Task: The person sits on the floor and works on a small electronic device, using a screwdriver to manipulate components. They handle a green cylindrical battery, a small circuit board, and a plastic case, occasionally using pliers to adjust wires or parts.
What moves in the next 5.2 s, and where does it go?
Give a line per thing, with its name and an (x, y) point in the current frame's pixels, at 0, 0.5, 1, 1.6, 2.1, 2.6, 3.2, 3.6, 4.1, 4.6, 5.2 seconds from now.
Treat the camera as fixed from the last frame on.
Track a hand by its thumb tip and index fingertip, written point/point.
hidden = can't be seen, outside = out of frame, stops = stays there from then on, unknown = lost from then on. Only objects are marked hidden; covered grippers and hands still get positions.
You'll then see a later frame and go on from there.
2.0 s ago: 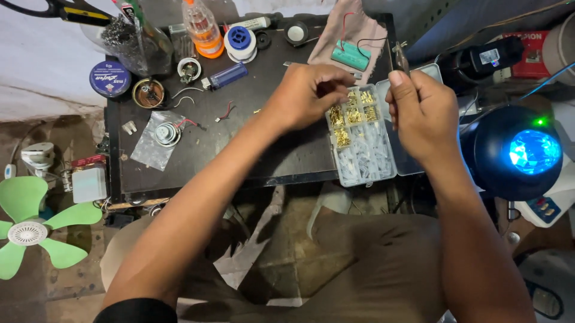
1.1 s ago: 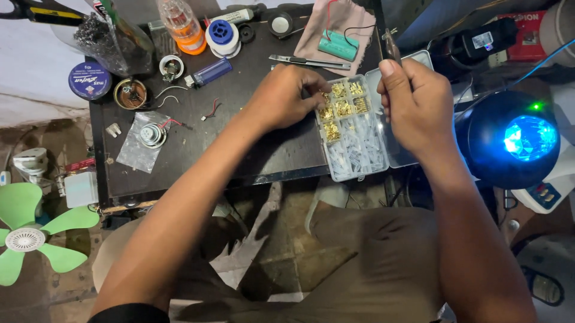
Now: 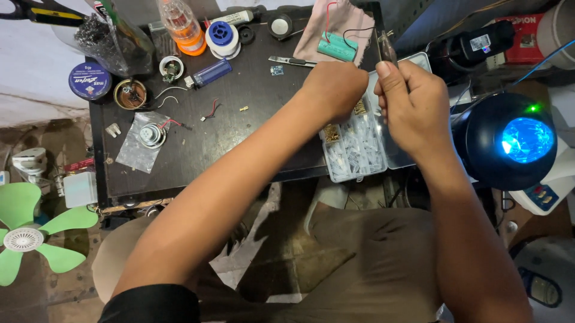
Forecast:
small pliers with dark handles: (387, 51) (385, 49) (367, 56) (340, 60) (331, 64) (296, 109) (281, 109) (282, 108) (282, 106) (274, 108) (267, 114)
small brass crimp terminal: (390, 33) (387, 32) (366, 39) hidden hidden (282, 89) (269, 91) (270, 90) (270, 88) (262, 91) (257, 99)
small brass crimp terminal: hidden hidden (322, 77) (242, 117) (243, 109) (254, 110) (250, 106) (251, 104) (251, 104) (250, 101) (249, 107)
left hand: (346, 94)/(352, 91) (345, 105)/(342, 97) (317, 79)/(321, 74) (236, 121)/(237, 120) (241, 117)/(241, 113) (248, 118)/(236, 101) (245, 115)/(233, 95) (244, 112)/(232, 92) (245, 113)/(234, 93) (244, 108)/(231, 89) (242, 108)/(237, 95)
right hand: (382, 65)/(379, 97) (382, 63)/(378, 96) (363, 70)/(368, 102) (337, 74)/(343, 103) (326, 76)/(333, 101) (291, 117)/(311, 137) (277, 116)/(295, 125) (279, 116)/(295, 125) (277, 114)/(295, 122) (269, 116)/(294, 121) (263, 126)/(289, 134)

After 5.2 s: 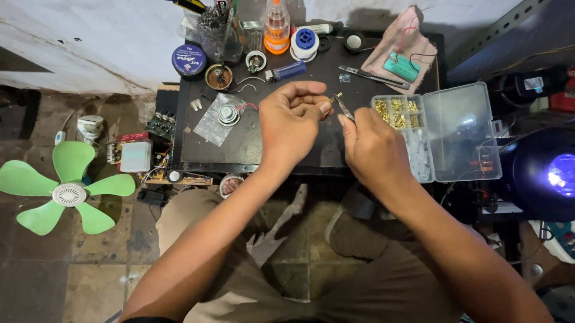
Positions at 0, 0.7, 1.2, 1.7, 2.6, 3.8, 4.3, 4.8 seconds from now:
small pliers with dark handles: (345, 109) (357, 105) (355, 109) (358, 107) (375, 105) (350, 101) (354, 102) (349, 112)
small brass crimp terminal: (339, 95) (353, 88) (350, 93) (347, 93) (345, 103) (339, 103) stops
small brass crimp terminal: (332, 100) (344, 92) (341, 97) hidden hidden hidden hidden hidden
left hand: (325, 101)/(322, 89) (336, 95)/(344, 98) (335, 99)/(344, 100) (337, 99)/(342, 90) (340, 110)/(339, 107) (335, 108)/(335, 106) stops
right hand: (340, 119)/(359, 130) (355, 113)/(366, 128) (348, 118)/(364, 130) (353, 112)/(373, 118) (368, 116)/(364, 125) (339, 116)/(358, 97) (344, 114)/(360, 93) (342, 127)/(354, 108)

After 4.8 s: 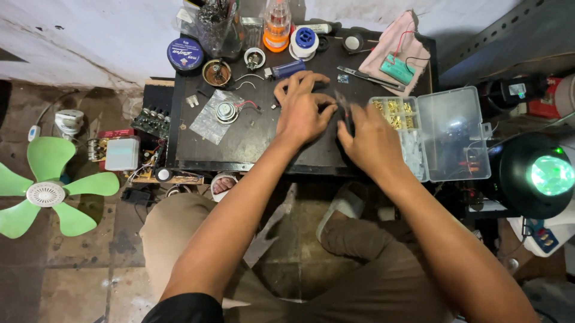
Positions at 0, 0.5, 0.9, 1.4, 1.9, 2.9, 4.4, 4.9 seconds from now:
small pliers with dark handles: (347, 111) (352, 104) (348, 105) (354, 100) (366, 91) (350, 103) (335, 119) (332, 114)
small brass crimp terminal: (338, 102) (338, 102) (339, 101) (340, 101) (333, 86) (336, 97) (318, 108) (318, 108)
left hand: (333, 107)/(332, 105) (333, 108)/(332, 105) (334, 106)/(333, 104) (334, 107)/(333, 105) (332, 97)/(332, 93) (331, 101)/(323, 105) (316, 114)/(316, 110) (316, 113)/(316, 110)
right hand: (340, 126)/(352, 107) (343, 114)/(356, 94) (340, 120)/(351, 103) (346, 111)/(356, 92) (365, 103)/(362, 93) (346, 116)/(357, 100) (331, 134)/(341, 117) (328, 126)/(338, 107)

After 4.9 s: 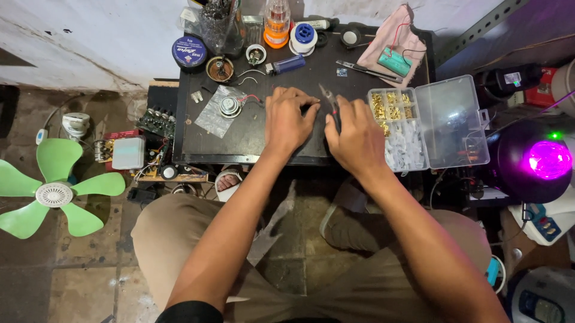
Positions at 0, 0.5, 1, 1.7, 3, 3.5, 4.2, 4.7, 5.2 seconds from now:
small pliers with dark handles: (332, 105) (326, 105) (330, 101) (366, 85) (357, 99) (358, 94) (351, 97) stops
small brass crimp terminal: (319, 100) (318, 101) (319, 101) (338, 70) (342, 82) (343, 80) stops
left hand: (317, 105)/(317, 102) (316, 105)/(316, 101) (317, 106)/(316, 103) (332, 78)/(337, 69) (331, 88)/(338, 78) (337, 84)/(343, 91) (332, 82)/(340, 104) (335, 81)/(337, 106) (332, 79)/(334, 106)
right hand: (329, 117)/(339, 98) (326, 117)/(335, 95) (327, 114)/(336, 93) (370, 97)/(359, 87) (360, 106)/(357, 99) (364, 101)/(360, 101) (352, 105)/(352, 107) (353, 106)/(349, 119) (353, 104)/(348, 119)

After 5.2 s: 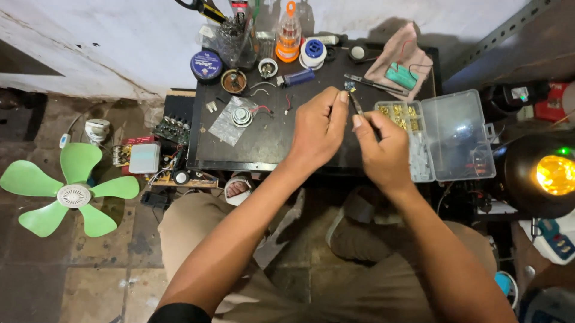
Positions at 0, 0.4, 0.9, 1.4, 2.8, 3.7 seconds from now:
small pliers with dark handles: (357, 106) (358, 106) (360, 105) (356, 111) (357, 119) hidden
small brass crimp terminal: (352, 90) (351, 91) (354, 89) (350, 97) (352, 102) hidden
left hand: (339, 92)/(341, 117) (339, 92)/(341, 116) (337, 91)/(348, 108) (338, 98)/(343, 110) (344, 104)/(346, 121) (341, 112)/(331, 127)
right hand: (359, 115)/(354, 129) (359, 115)/(356, 119) (363, 113)/(359, 120) (359, 119)/(358, 125) (356, 126)/(365, 136) (365, 124)/(356, 116)

